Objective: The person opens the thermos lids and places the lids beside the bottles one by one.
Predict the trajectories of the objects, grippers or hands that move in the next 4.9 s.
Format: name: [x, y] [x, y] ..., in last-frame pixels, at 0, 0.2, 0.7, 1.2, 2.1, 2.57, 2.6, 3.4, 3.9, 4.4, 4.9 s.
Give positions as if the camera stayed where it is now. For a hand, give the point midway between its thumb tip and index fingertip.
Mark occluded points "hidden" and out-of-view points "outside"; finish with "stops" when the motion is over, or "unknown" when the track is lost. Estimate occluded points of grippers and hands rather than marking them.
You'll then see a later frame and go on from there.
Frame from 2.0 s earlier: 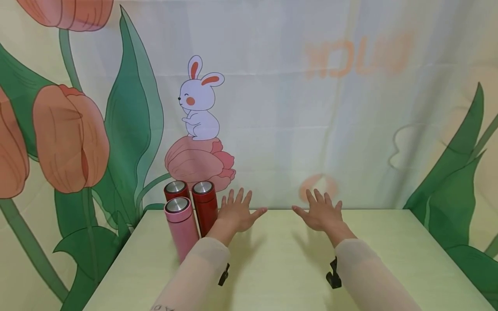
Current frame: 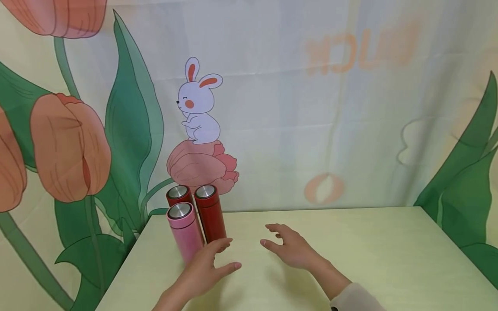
pink thermos bottle: [187, 238] [187, 238] [187, 238] [187, 238] [190, 241] [189, 241] [189, 241] [190, 241] [200, 243] [215, 245] [233, 245]
pink thermos lid with steel top: [181, 214] [181, 214] [181, 214] [181, 214] [182, 214] [181, 214] [181, 214] [180, 213] [192, 214] [207, 215] [227, 214]
left hand: [234, 240] [230, 243] [213, 246] [190, 249] [186, 234] [190, 234] [190, 234] [194, 233] [203, 234] [217, 236] [233, 235]
right hand: [257, 224] [249, 227] [231, 233] [216, 235] [203, 240] [202, 241] [202, 241] [204, 238] [212, 235] [222, 236] [237, 236]

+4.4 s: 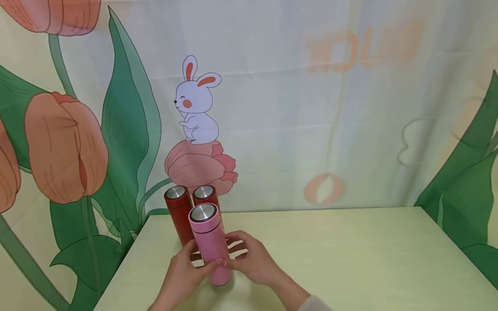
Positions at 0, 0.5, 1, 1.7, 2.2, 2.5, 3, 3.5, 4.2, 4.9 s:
pink thermos bottle: [212, 247] [231, 247] [253, 247] [274, 250] [285, 254] [288, 256] stops
pink thermos lid with steel top: [205, 217] [225, 216] [250, 217] [274, 220] [285, 224] [288, 227] stops
left hand: [215, 238] [231, 236] [250, 238] [269, 241] [277, 244] [280, 246] [281, 248] [283, 248] [288, 245] [288, 245]
right hand: [220, 238] [236, 237] [254, 239] [273, 242] [282, 245] [285, 248] [285, 250] [285, 250] [292, 247] [289, 226]

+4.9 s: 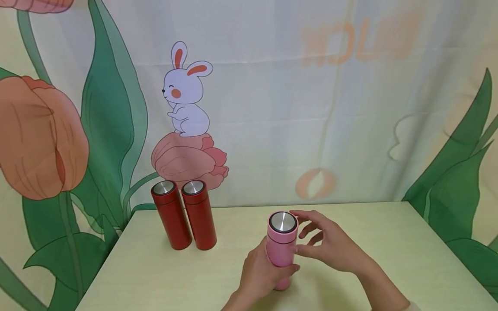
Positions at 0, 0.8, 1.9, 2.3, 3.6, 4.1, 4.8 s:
right hand: [281, 223] [266, 218] [265, 218] [265, 218] [266, 226] stops

